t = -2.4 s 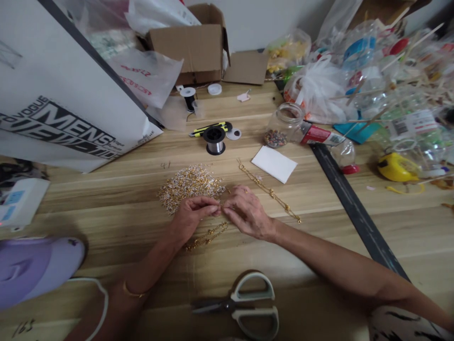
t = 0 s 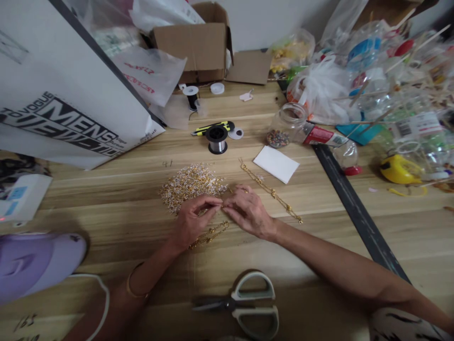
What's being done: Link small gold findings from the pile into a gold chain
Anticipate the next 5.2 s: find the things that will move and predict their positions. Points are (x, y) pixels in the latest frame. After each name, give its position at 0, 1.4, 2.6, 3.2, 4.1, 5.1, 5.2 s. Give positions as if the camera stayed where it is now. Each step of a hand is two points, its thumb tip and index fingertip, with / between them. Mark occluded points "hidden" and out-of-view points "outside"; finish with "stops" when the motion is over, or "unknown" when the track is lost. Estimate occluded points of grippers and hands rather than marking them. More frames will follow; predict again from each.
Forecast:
left hand: (220, 208)/(223, 205) (219, 207)/(220, 210) (219, 207)/(221, 210) (219, 207)/(220, 210) (213, 199)/(214, 201) (222, 204)/(222, 208) (222, 204)/(222, 208)
right hand: (225, 209)/(224, 209) (228, 209)/(227, 211) (225, 210)/(223, 209) (226, 208)/(223, 208) (230, 201)/(229, 206) stops

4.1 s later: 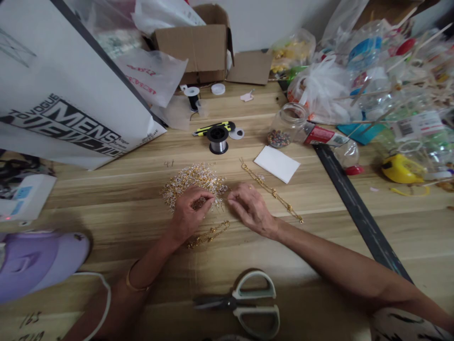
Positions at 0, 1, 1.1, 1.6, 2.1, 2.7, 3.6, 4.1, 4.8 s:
thin strand with small gold findings: (224, 203) (225, 201) (225, 201) (225, 201) (225, 201) (226, 198) (232, 195) stops
left hand: (214, 198)/(215, 201) (223, 204)/(223, 207) (223, 203)/(223, 208) (222, 204)/(222, 208) (217, 203)/(220, 206) (215, 201)/(215, 199) (215, 201)/(213, 198) (213, 202)/(211, 199) (196, 206)/(195, 198)
right hand: (231, 201)/(230, 205) (231, 199)/(230, 202) (231, 199)/(230, 202) (231, 199)/(230, 203) (231, 199)/(230, 203) (234, 196)/(232, 199) (242, 184)/(243, 189) (245, 178)/(246, 184) (224, 217)/(222, 218)

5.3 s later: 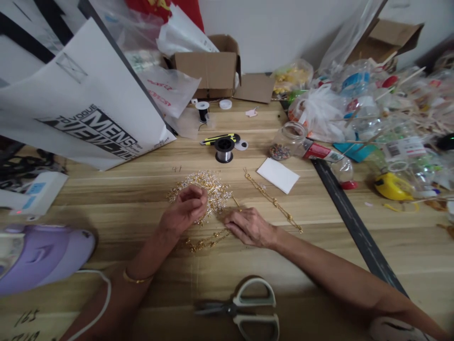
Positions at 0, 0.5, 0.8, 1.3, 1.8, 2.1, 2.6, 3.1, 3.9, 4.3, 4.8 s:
thin strand with small gold findings: (236, 203) (232, 202) (228, 208) (228, 206) (230, 203) (230, 200) (229, 203) (228, 206) (231, 203) stops
left hand: (204, 204)/(202, 197) (226, 210)/(224, 203) (228, 214)/(227, 208) (228, 212)/(226, 205) (223, 211)/(225, 207) (223, 210)/(226, 203) (221, 207)/(224, 210) (223, 207)/(223, 210) (187, 181)/(185, 187) (158, 190)/(157, 192) (132, 201)/(135, 198)
right hand: (228, 226)/(226, 227) (235, 214)/(232, 215) (231, 216)/(228, 215) (233, 211)/(228, 213) (237, 205)/(235, 208) (238, 202)/(237, 205) (237, 204)/(236, 207) (234, 209)/(232, 212) (237, 205)/(234, 207) stops

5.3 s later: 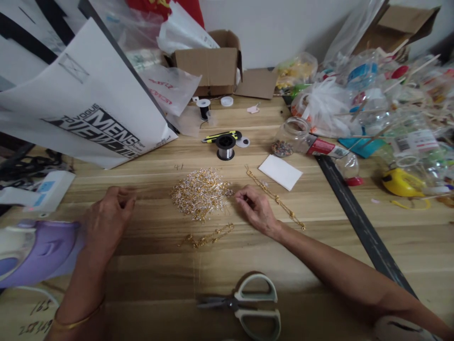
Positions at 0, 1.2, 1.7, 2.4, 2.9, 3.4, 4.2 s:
left hand: (135, 197)/(131, 196) (227, 210)/(227, 216) (226, 204)/(229, 207) (236, 188)/(233, 190) (233, 185)/(232, 188) (235, 188)/(233, 190) (233, 187)/(232, 192)
right hand: (239, 200)/(236, 202) (249, 184)/(249, 189) stops

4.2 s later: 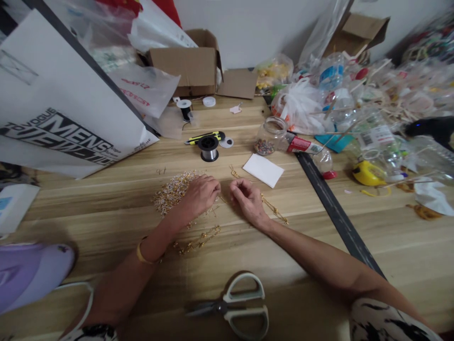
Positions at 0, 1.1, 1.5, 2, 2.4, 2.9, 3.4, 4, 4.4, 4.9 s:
thin strand with small gold findings: (223, 199) (223, 199) (225, 198) (223, 198) (223, 198) (222, 198) (222, 199) (219, 203) (216, 208) (214, 210)
left hand: (218, 189)/(217, 194) (216, 191)/(214, 195) (223, 193)/(219, 198) (219, 190)/(218, 194) (212, 183)/(211, 186) (196, 172)/(190, 170) (134, 187)/(134, 189) (207, 206)/(207, 205) (215, 208)/(213, 213) (212, 209)/(210, 216)
right hand: (231, 186)/(233, 191) (231, 186)/(232, 191) (231, 185)/(233, 190) (232, 184)/(233, 189) (231, 184)/(233, 189) (232, 184)/(233, 189) (230, 188)/(230, 192) (223, 204)/(222, 206) (218, 213)/(215, 213) (216, 214)/(214, 213)

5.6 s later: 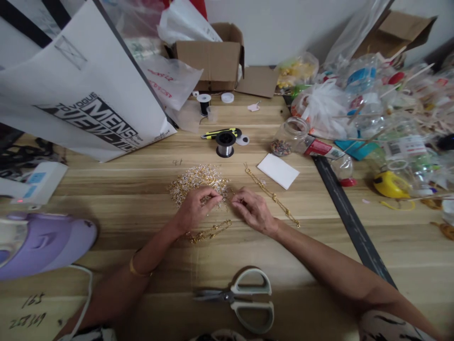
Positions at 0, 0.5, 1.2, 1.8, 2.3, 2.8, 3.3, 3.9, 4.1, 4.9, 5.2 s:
thin strand with small gold findings: (228, 202) (231, 197) (233, 193) (235, 192) (234, 192) (234, 192) (233, 193) (236, 191) (237, 191) (233, 194) (231, 199)
left hand: (222, 197)/(219, 204) (221, 205)/(224, 207) (222, 202)/(221, 207) (221, 204)/(224, 202) (230, 197)/(226, 202) (221, 198)/(221, 203) (217, 198)/(220, 201) (216, 194)/(228, 187) (221, 192)/(231, 185) (226, 188)/(234, 183) (226, 189)/(233, 186)
right hand: (235, 204)/(233, 206) (238, 195)/(238, 198) (239, 191)/(240, 195) (240, 189)/(240, 193) (240, 190)/(240, 194) (239, 191)/(239, 194) (238, 191)/(239, 194) (243, 184)/(244, 188) (248, 180)/(249, 185) (236, 198)/(235, 202) (234, 202)/(233, 207)

